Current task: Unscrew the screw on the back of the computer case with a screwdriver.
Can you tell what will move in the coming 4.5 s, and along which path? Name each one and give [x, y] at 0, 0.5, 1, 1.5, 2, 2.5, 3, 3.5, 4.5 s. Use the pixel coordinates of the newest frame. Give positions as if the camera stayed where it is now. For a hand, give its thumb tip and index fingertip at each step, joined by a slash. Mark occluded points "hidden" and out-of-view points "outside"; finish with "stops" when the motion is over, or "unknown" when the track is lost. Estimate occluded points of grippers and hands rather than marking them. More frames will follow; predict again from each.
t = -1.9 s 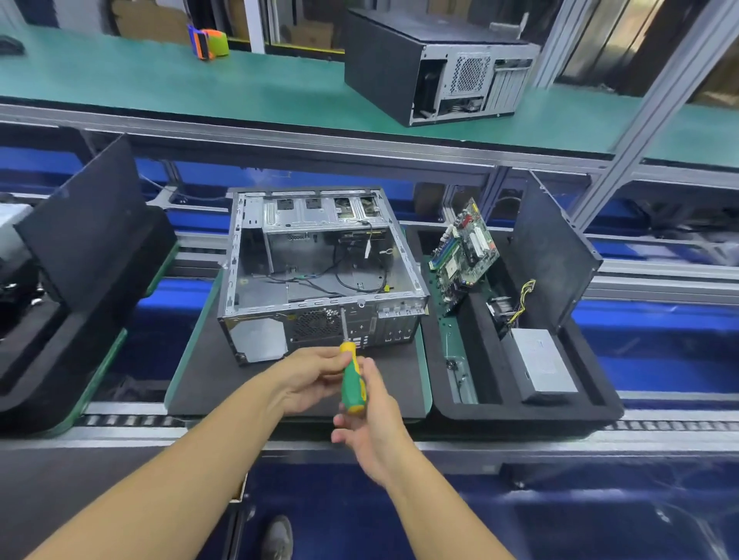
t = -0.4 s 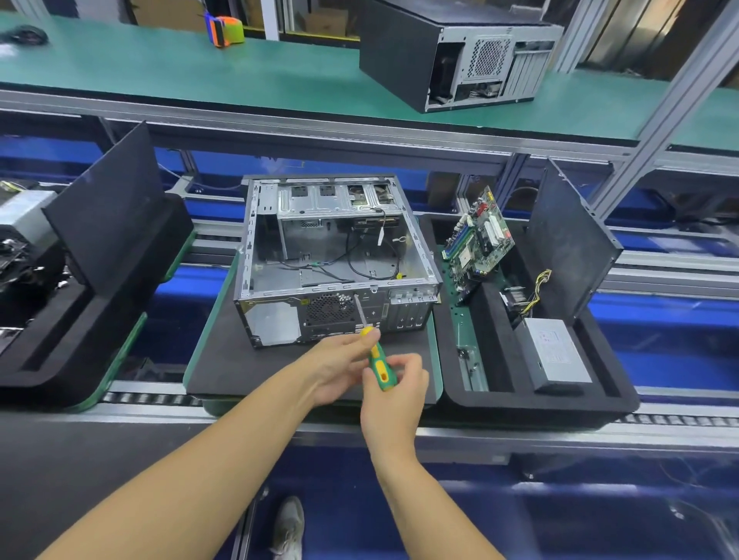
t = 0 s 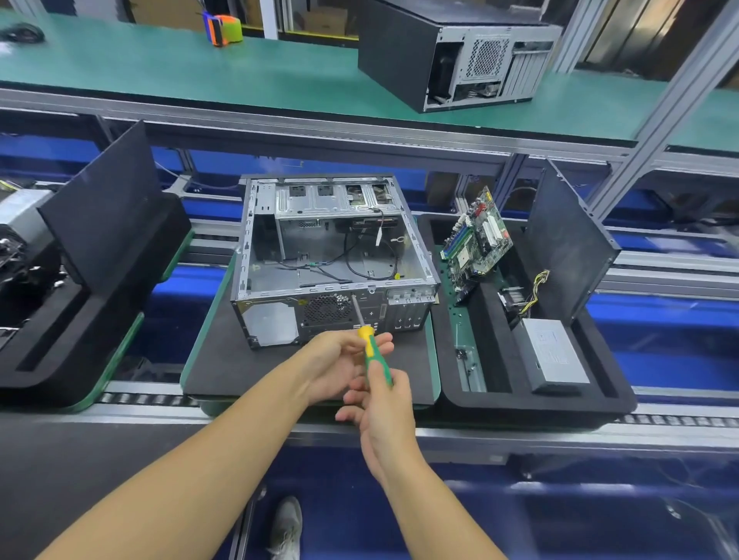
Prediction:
green and yellow screwdriver: [368, 342] [363, 346] [365, 347] [366, 348] [368, 347] [362, 371] [322, 377] [317, 373] [310, 374]
left hand: [372, 339]/[385, 338] [366, 354]/[375, 353] [366, 354]/[377, 348] [370, 349]/[374, 342] [357, 289]/[363, 298] [329, 326]/[327, 321] [287, 339]/[310, 341] [314, 354]/[313, 346] [298, 342]/[303, 344]
right hand: [374, 361]/[367, 367] [376, 368]/[372, 375] [381, 363]/[363, 372] [380, 363]/[368, 371] [374, 372]/[379, 369] [376, 401]/[379, 398] [331, 396]/[324, 384] [319, 393]/[314, 379] [320, 393]/[293, 398]

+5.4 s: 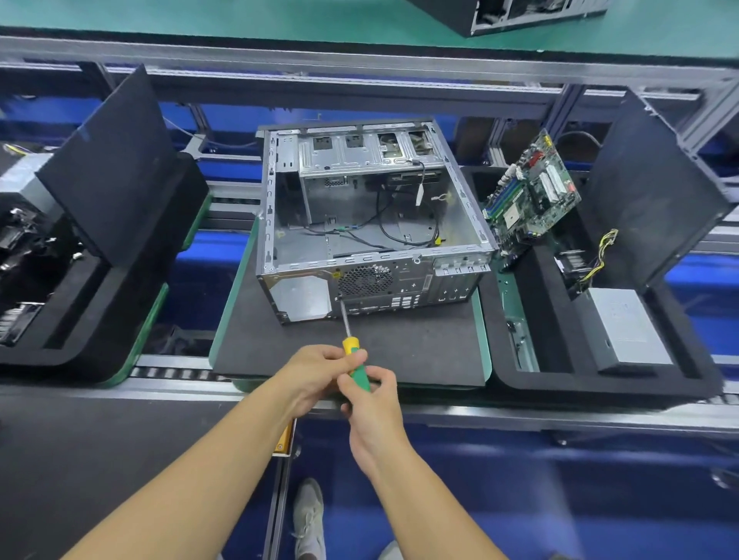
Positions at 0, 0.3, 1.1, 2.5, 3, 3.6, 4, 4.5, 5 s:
green and yellow screwdriver: [352, 350] [356, 354] [363, 353] [354, 360] [352, 363] [357, 362] [355, 363] [358, 358] [367, 374]
left hand: [366, 353]/[362, 369] [361, 355]/[372, 357] [369, 349]/[375, 357] [354, 351]/[366, 354] [358, 345]/[367, 348] [364, 347]/[372, 348] [355, 352]/[368, 353] [348, 301]/[350, 306] [343, 310]/[345, 310]
right hand: [338, 374]/[355, 368] [370, 367]/[344, 384] [359, 385]/[374, 384] [355, 385]/[357, 385] [360, 382]/[356, 382] [360, 384]/[362, 378] [369, 377]/[346, 383] [358, 385]/[366, 379] [381, 407]/[390, 402]

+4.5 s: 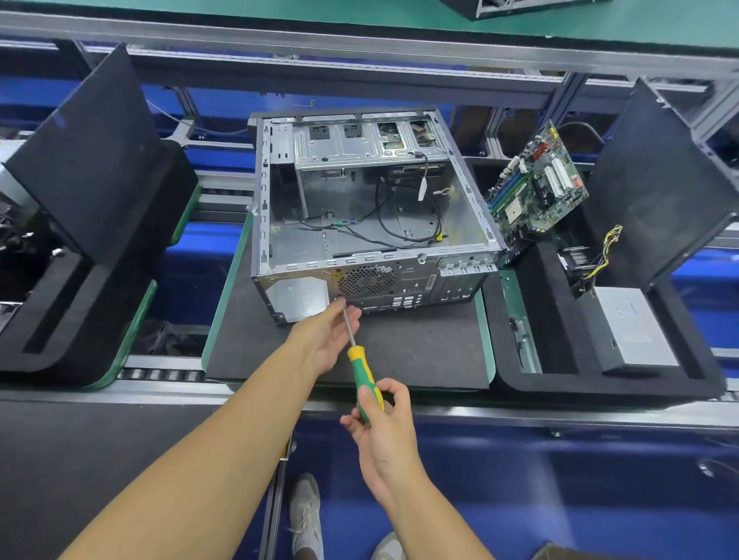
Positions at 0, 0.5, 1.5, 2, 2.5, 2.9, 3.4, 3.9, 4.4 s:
green and yellow screwdriver: [359, 363] [369, 381] [710, 341] [643, 302] [383, 344] [355, 339] stops
left hand: [347, 302]/[350, 307] [342, 310]/[344, 312] [544, 306]/[526, 321] [549, 297]/[564, 307] [378, 307]/[401, 308] [350, 304]/[363, 300] [351, 305]/[364, 298] [352, 305]/[365, 298] [364, 301]/[367, 325]
right hand: [359, 391]/[368, 384] [385, 416]/[393, 410] [702, 349]/[676, 348] [643, 312]/[610, 307] [382, 352]/[373, 357] [353, 342]/[347, 351] stops

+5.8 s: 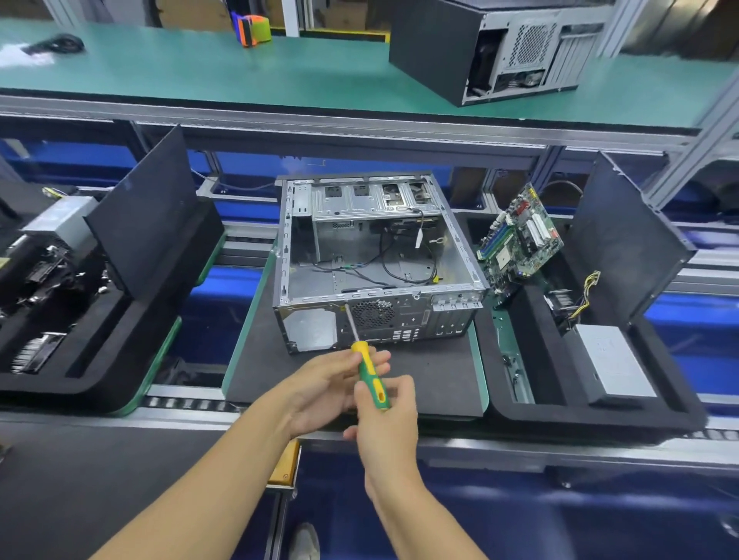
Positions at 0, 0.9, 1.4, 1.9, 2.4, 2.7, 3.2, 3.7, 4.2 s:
left hand: [364, 356]/[379, 356] [366, 364]/[373, 372] [367, 349]/[373, 365] [369, 360]/[369, 370] [366, 359]/[369, 367] [365, 354]/[370, 362] [366, 350]/[370, 358] [365, 348]/[369, 353] [359, 344]/[366, 345]
right hand: [363, 384]/[371, 390] [342, 395]/[364, 387] [349, 382]/[360, 393] [349, 381]/[366, 390] [349, 374]/[367, 384] [349, 387]/[364, 383] [347, 389]/[360, 381] [349, 386]/[357, 382] [350, 382]/[362, 370]

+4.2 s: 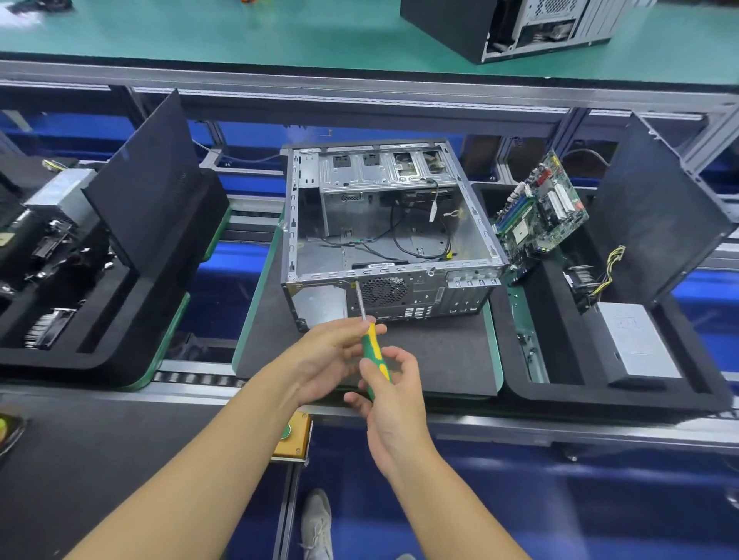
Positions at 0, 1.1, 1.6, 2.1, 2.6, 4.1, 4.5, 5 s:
green and yellow screwdriver: [371, 338] [386, 350] [383, 226] [387, 326] [389, 332] [562, 333] [465, 344] [411, 352]
left hand: [371, 322]/[379, 323] [365, 284]/[364, 286] [354, 285]/[354, 296] [353, 287]/[362, 267] [352, 286]/[363, 265] [424, 292]/[439, 289] [372, 303]/[382, 273] [369, 298]/[385, 281]
right hand: [362, 361]/[374, 349] [384, 383]/[394, 356] [389, 258]/[385, 244] [386, 333]/[376, 334] [363, 337]/[366, 348] [560, 349]/[561, 359] [464, 346]/[446, 346] [408, 353]/[399, 364]

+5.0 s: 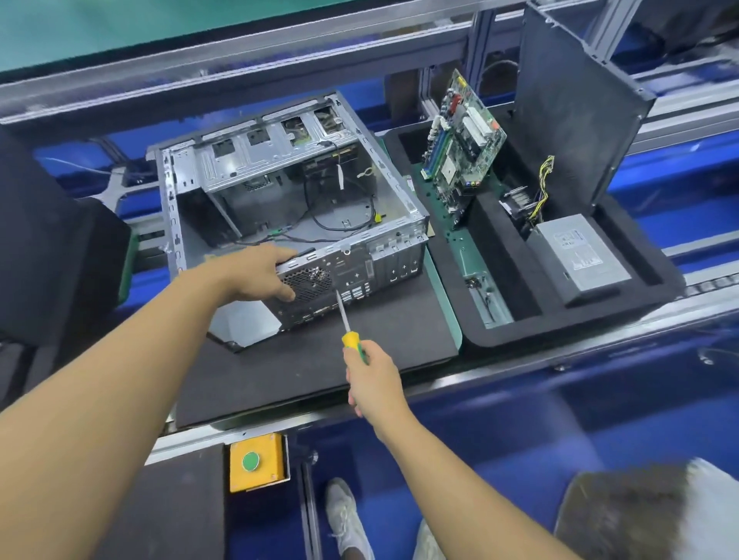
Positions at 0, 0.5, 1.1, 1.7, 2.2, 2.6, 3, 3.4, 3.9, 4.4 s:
green and yellow screwdriver: [352, 342] [360, 347] [363, 339] [359, 341] [367, 344] [371, 336] [365, 345] [365, 340] [366, 341] [366, 346]
left hand: [291, 297]/[305, 272] [292, 297]/[319, 265] [288, 301]/[306, 276] [288, 301]/[303, 273] [293, 294]/[288, 291] [293, 294]/[285, 286] [294, 290]/[285, 288] [294, 288]/[282, 276] [293, 292]/[290, 279] [296, 288]/[283, 278]
right hand: [348, 344]/[342, 359] [363, 343]/[350, 357] [359, 357]/[370, 353] [353, 359]/[369, 355] [379, 352]/[350, 351] [374, 359]/[374, 330] [386, 358]/[363, 367] [370, 363]/[377, 353] [366, 362]/[373, 356] [358, 368]/[376, 359]

